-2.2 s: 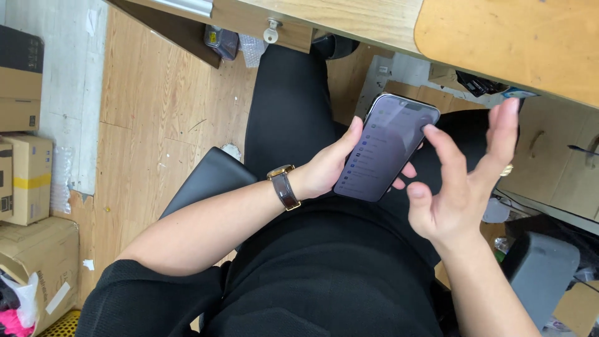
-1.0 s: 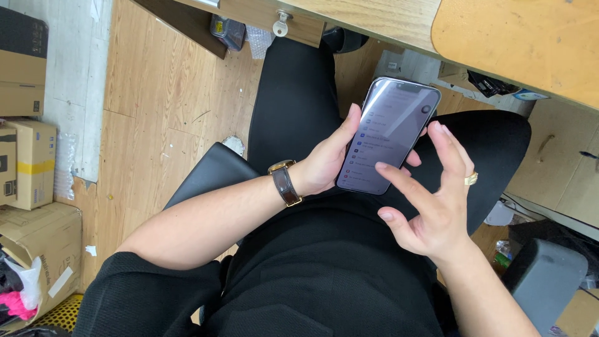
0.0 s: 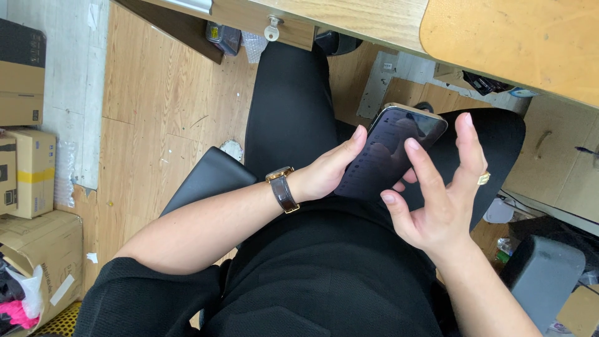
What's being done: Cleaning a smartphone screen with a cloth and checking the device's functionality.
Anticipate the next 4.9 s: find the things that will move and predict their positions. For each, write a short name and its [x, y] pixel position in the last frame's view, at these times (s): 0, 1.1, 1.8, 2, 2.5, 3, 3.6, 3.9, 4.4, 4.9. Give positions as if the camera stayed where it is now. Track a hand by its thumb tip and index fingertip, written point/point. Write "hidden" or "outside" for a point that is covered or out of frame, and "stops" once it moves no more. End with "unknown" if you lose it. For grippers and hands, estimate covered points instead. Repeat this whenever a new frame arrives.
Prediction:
dark smartphone: [388, 153] [386, 149] [384, 146] [384, 146] [384, 144] [382, 140] stops
left hand: [360, 131]/[402, 154] [351, 122]/[397, 136] [348, 120]/[395, 131] [347, 120]/[394, 127] [343, 117]/[395, 127] [341, 113]/[392, 133] [342, 114]/[393, 133] [342, 114]/[393, 126] [341, 111]/[397, 123] [340, 110]/[394, 118]
right hand: [388, 192]/[410, 143] [387, 189]/[412, 142] [388, 185]/[394, 157] [387, 185]/[395, 158] [384, 184]/[399, 146] [389, 181]/[420, 133] [392, 197]/[395, 151] [398, 193]/[393, 152] [386, 180]/[404, 140] [395, 178]/[408, 141]

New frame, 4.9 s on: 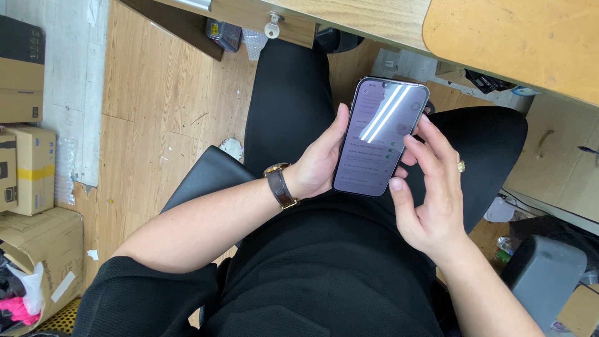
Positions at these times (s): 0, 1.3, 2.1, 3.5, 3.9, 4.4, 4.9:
left hand: [340, 108]/[394, 117] [332, 96]/[400, 103] [338, 100]/[403, 108] [340, 103]/[409, 121] [340, 107]/[388, 115] [342, 104]/[400, 118] [343, 110]/[389, 115]
right hand: [395, 178]/[408, 140] [367, 201]/[353, 196] [372, 188]/[365, 177] [404, 177]/[380, 173] [389, 181]/[372, 168] [384, 190]/[360, 194] [404, 170]/[391, 153]

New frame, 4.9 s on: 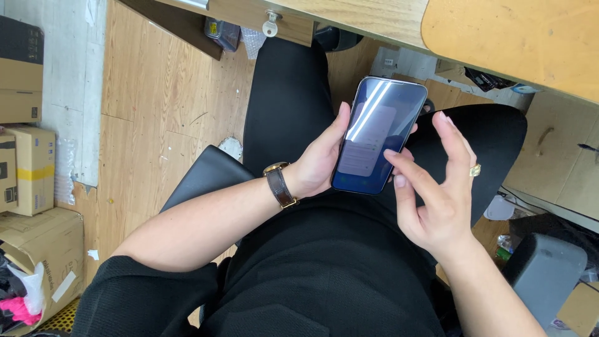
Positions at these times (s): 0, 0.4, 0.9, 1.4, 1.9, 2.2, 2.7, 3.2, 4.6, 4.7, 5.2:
dark smartphone: [379, 136] [381, 139] [388, 154] [387, 151] [384, 147] [382, 143] [380, 137] [377, 135] [382, 141] [381, 141] [378, 136]
left hand: [342, 109]/[388, 113] [346, 111]/[393, 123] [365, 130]/[405, 146] [356, 122]/[401, 144] [351, 120]/[398, 137] [347, 115]/[395, 126] [342, 110]/[395, 117] [339, 108]/[393, 117] [346, 114]/[401, 132] [347, 112]/[405, 130] [343, 106]/[404, 126]
right hand: [403, 168]/[390, 151] [408, 168]/[396, 146] [397, 174]/[403, 146] [389, 177]/[415, 136] [390, 171]/[460, 124] [386, 184]/[398, 150] [391, 177]/[389, 152] [370, 195]/[368, 173] [397, 184]/[410, 140] [397, 184]/[405, 146] [374, 204]/[370, 184]

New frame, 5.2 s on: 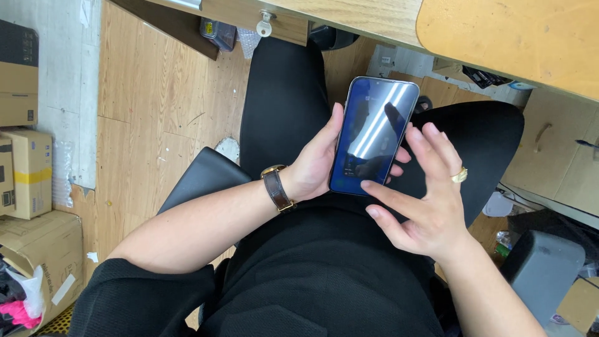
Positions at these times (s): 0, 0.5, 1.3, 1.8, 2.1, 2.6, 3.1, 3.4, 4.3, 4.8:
left hand: [338, 106]/[400, 125] [340, 111]/[394, 122] [337, 108]/[398, 122] [336, 110]/[385, 118] [336, 110]/[387, 119] [341, 113]/[389, 124] [341, 114]/[390, 126] [342, 114]/[389, 125] [338, 111]/[387, 121] [337, 110]/[386, 116]
right hand: [371, 204]/[366, 184] [388, 180]/[407, 141] [370, 196]/[373, 169] [365, 193]/[366, 167] [367, 192]/[367, 166] [359, 201]/[370, 162] [347, 207]/[352, 171] [348, 206]/[358, 165] [358, 202]/[365, 170] [354, 198]/[383, 154]

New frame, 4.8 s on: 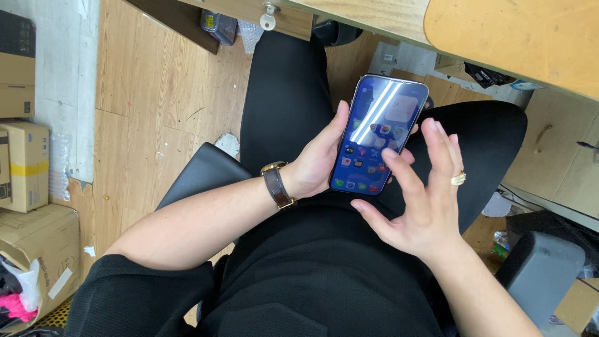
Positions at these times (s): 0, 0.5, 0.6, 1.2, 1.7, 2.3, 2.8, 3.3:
dark smartphone: [378, 135] [381, 150] [378, 150] [318, 177] [203, 126] hidden hidden hidden
left hand: [341, 107]/[390, 115] [352, 119]/[399, 132] [348, 118]/[389, 125] [285, 181]/[348, 151] [61, 158]/[268, 27] unknown
right hand: [357, 197]/[388, 153] [393, 173]/[430, 124] [394, 176]/[413, 141] [410, 203]/[423, 146] [363, 170]/[346, 150] [99, 105]/[121, 98] unknown

